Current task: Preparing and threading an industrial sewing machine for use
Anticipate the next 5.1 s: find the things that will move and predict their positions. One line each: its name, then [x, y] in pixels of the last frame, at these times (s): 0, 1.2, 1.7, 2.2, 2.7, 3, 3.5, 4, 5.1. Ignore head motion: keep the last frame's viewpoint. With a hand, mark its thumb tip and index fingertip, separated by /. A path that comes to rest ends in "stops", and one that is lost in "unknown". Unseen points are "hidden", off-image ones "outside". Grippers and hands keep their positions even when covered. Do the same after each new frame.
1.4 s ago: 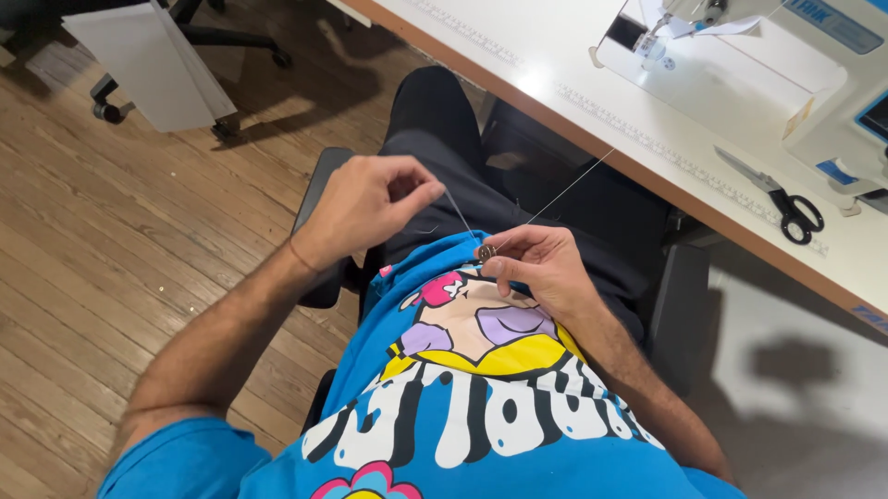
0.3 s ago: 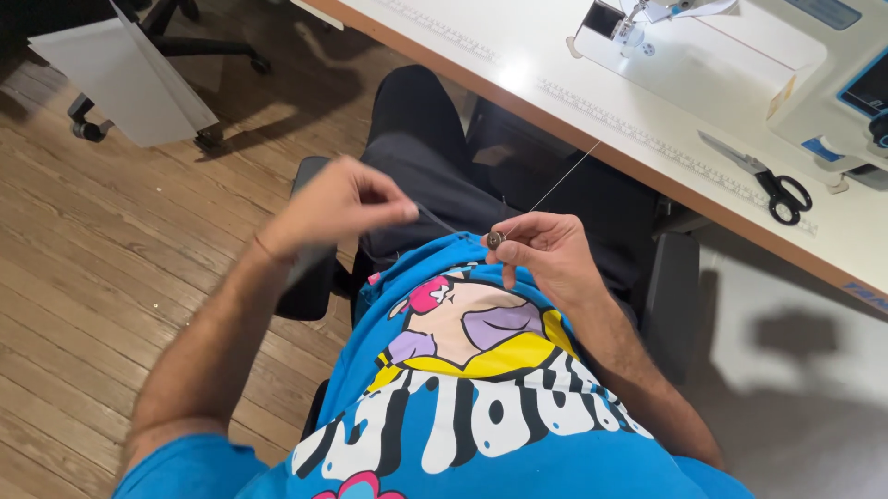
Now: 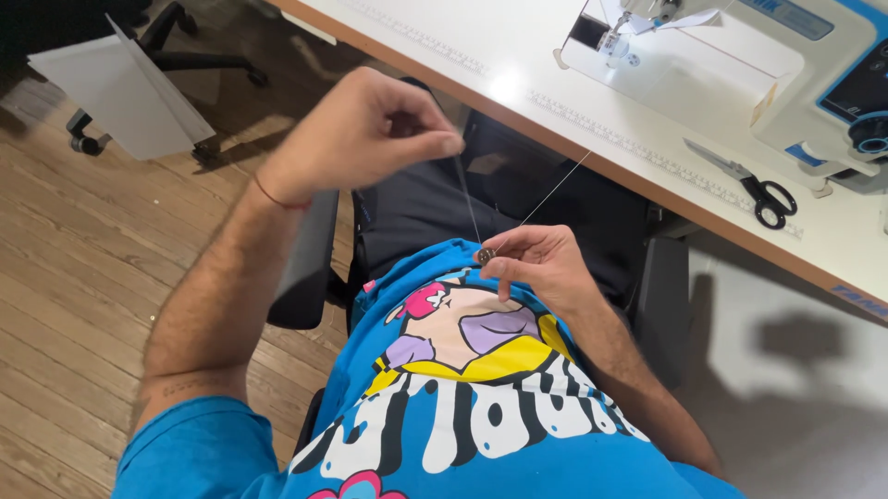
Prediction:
small metal bobbin: [484, 256] [544, 224] [531, 222] [594, 199] outside outside outside outside hidden
white sewing thread: [469, 201] [466, 230] [459, 214] [559, 188] [672, 104] [743, 52] outside outside hidden
left hand: [463, 147]/[452, 150] [400, 232]/[394, 232] [415, 160]/[441, 120] [538, 170]/[544, 184] outside outside outside outside [701, 66]/[710, 56]
right hand: [485, 267]/[479, 250] [543, 232]/[540, 216] [537, 229]/[529, 211] [608, 203]/[598, 184] outside outside outside outside [659, 144]/[676, 123]

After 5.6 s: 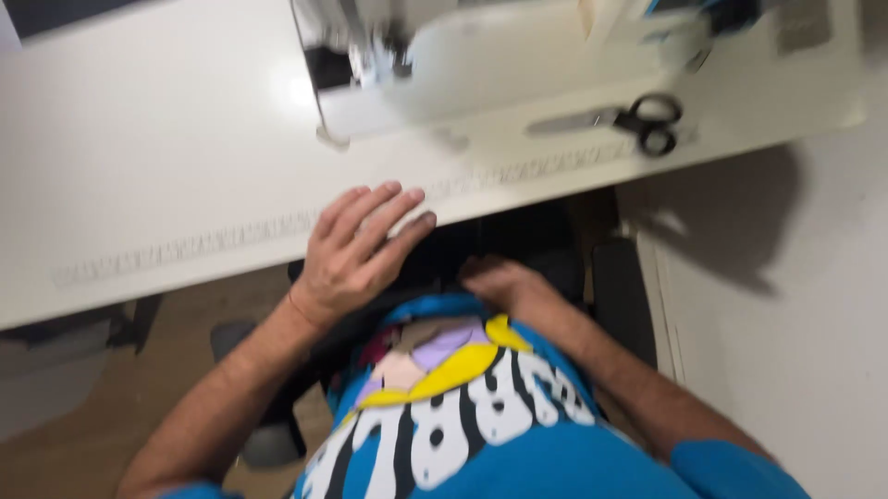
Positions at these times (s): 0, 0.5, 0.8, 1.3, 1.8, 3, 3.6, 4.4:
small metal bobbin: hidden hidden hidden [528, 316] hidden hidden [764, 100] [764, 100]
black-handled scissors: [617, 119] [617, 119] [617, 119] [617, 119] [617, 119] [619, 106] [636, 188] [849, 117]
white sewing thread: hidden [529, 271] [535, 231] [520, 229] [579, 262] [539, 231] [511, 112] hidden
left hand: [422, 224]/[434, 215] [464, 275]/[467, 264] [510, 273]/[512, 256] [504, 267]/[529, 224] [467, 275]/[471, 268] [480, 246]/[483, 220] [501, 198]/[515, 159] [454, 206]/[459, 175]
right hand: [480, 283]/[456, 270] [517, 296]/[531, 276] [524, 289]/[526, 281] [521, 321]/[510, 279] [712, 269]/[711, 214] [664, 125]/[662, 93] [668, 242]/[686, 181] [848, 167]/[870, 169]

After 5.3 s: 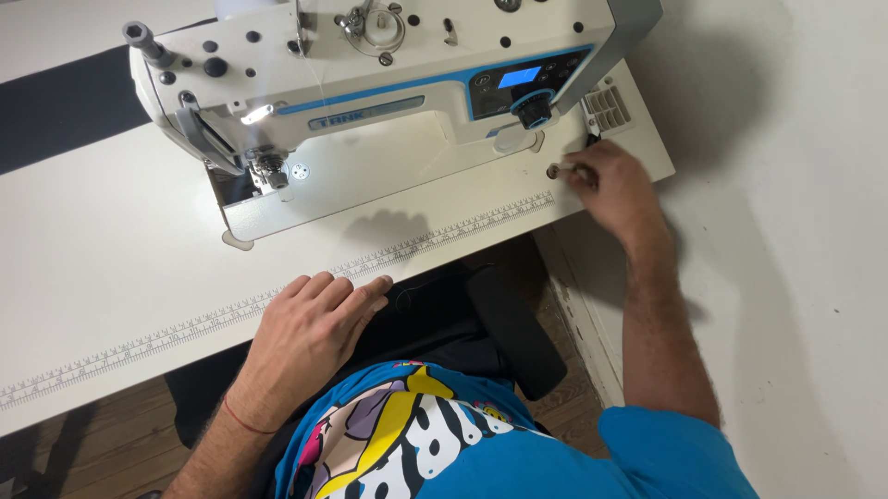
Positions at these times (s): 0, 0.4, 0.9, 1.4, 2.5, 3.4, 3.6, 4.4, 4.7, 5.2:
small metal bobbin: [554, 172] [554, 172] [485, 211] [393, 267] hidden [395, 253] [403, 244] [398, 293] [400, 285] [372, 271]
white sewing thread: [395, 295] [397, 282] [399, 265] [402, 244] hidden [381, 256] [394, 253] [334, 155] stops
left hand: [377, 305]/[387, 283] [390, 300]/[400, 280] [394, 281]/[397, 265] [391, 251]/[386, 242] [397, 250]/[396, 237] [357, 273]/[357, 265] [363, 275]/[366, 267] [398, 252]/[403, 236] [397, 268]/[408, 247] [386, 268]/[387, 247]
right hand: [569, 170]/[568, 155] [549, 185]/[539, 154] [490, 218]/[488, 194] [407, 278]/[413, 209] [397, 259]/[394, 243] [419, 243]/[411, 225] [421, 239]/[420, 215] [416, 286]/[413, 229] [422, 259]/[416, 221] [408, 266]/[408, 244]

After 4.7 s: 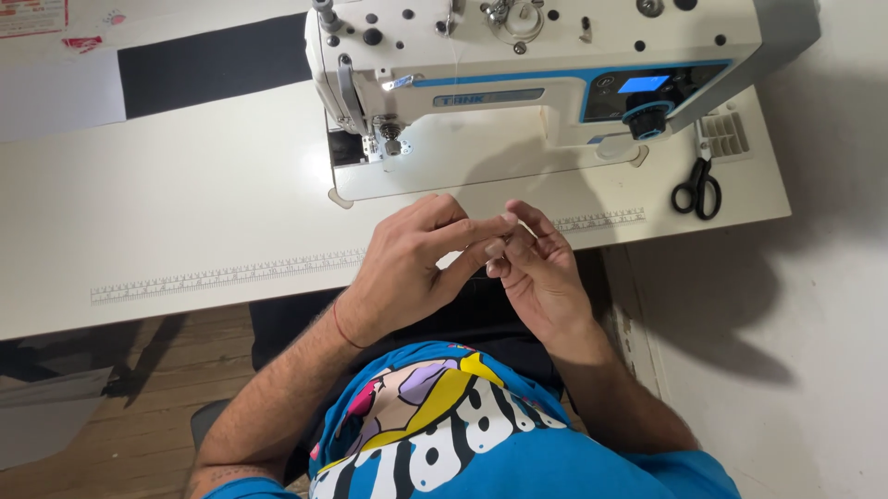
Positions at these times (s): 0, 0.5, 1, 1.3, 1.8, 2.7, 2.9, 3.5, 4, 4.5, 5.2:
small metal bobbin: [495, 258] [487, 234] [481, 230] [496, 230] [536, 212] [548, 248] [535, 256] [541, 242] [529, 239] [520, 231] [522, 215]
white sewing thread: [459, 125] [456, 126] [507, 227] [455, 126] [495, 215] [537, 221] [560, 242] [462, 122] [504, 232] [532, 225] [537, 206]
left hand: [496, 241]/[511, 223] [483, 240]/[491, 220] [478, 234]/[485, 215] [495, 237]/[500, 213] [504, 240]/[460, 195] [533, 206]/[527, 200] [588, 219]/[586, 214] [519, 234]/[535, 213] [524, 255]/[521, 230] [519, 238]/[512, 225] [522, 206]/[522, 208]
right hand: [509, 244]/[510, 208] [496, 247]/[500, 227] [527, 231]/[528, 221] [497, 251]/[501, 218] [539, 223]/[541, 211] [550, 254]/[551, 243] [539, 261]/[538, 235] [543, 247]/[546, 235] [534, 246]/[536, 234] [550, 220]/[549, 216] [549, 213]/[554, 200]

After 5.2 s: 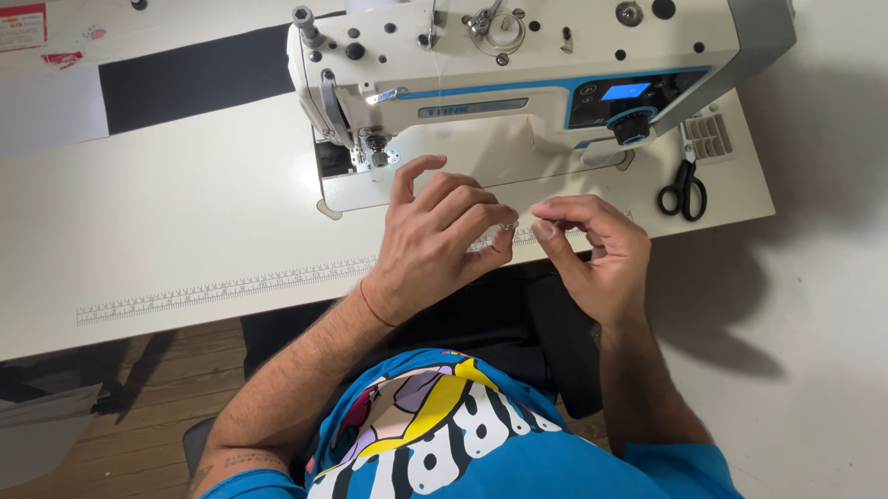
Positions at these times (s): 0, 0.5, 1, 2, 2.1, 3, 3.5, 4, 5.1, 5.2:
small metal bobbin: [509, 226] [514, 215] [529, 164] [507, 38] [503, 41] [507, 15] stops
white sewing thread: [523, 216] [441, 107] [443, 83] hidden hidden [468, 12] [483, 59] [483, 67] [490, 90] [492, 91]
left hand: [509, 218]/[508, 219] [513, 224]/[517, 206] [524, 173]/[522, 154] [507, 62]/[492, 66] [495, 62]/[487, 71] [447, 23]/outside [459, 66]/[457, 31] [452, 71]/[455, 49] [473, 93]/[466, 74] [473, 99]/[466, 78]
right hand: [536, 223]/[540, 210] [526, 227]/[532, 199] [540, 190]/[563, 150] [513, 24]/[508, 12] [512, 23]/[506, 16] [520, 19]/outside outside outside [573, 112]/[569, 101] [575, 114]/[570, 105]

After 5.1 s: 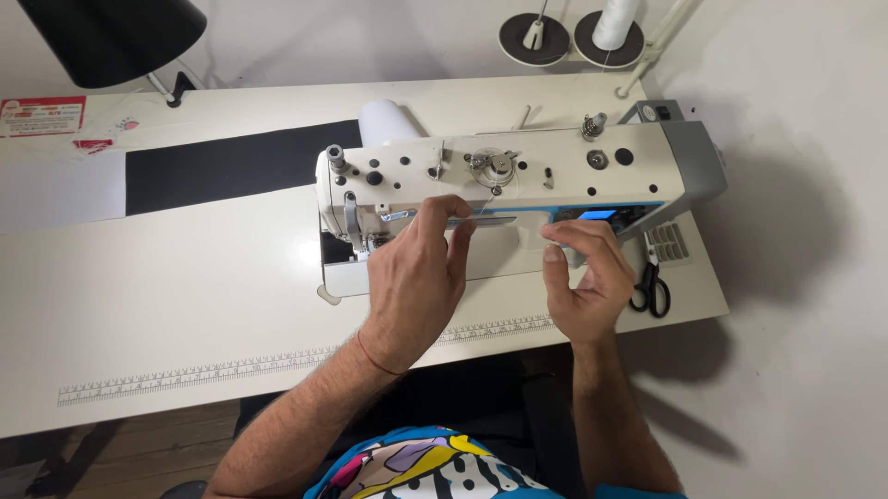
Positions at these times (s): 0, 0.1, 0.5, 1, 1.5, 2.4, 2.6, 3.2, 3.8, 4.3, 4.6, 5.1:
white sewing thread: [480, 208] [481, 209] [470, 216] [470, 216] [470, 216] [470, 216] [470, 216] [475, 201] [507, 216] [519, 213] [534, 200] [464, 196]
left hand: [468, 224]/[463, 212] [468, 229]/[463, 215] [400, 312]/[381, 304] [281, 353]/[261, 347] [300, 341]/[282, 344] [302, 337]/[284, 344] [304, 336]/[286, 343] [306, 347]/[283, 351] [382, 334]/[366, 324] [454, 233]/[483, 207] [411, 225]/[436, 199] [415, 237]/[435, 210]
right hand: [550, 242]/[547, 232] [552, 243]/[547, 235] [519, 310]/[518, 297] [500, 313]/[503, 299] [500, 309]/[503, 298] [578, 298]/[582, 289] [679, 284]/[687, 280] [462, 228]/[463, 224] [515, 254]/[514, 251] [535, 245]/[534, 242] [569, 232]/[566, 228] [527, 268]/[544, 226]

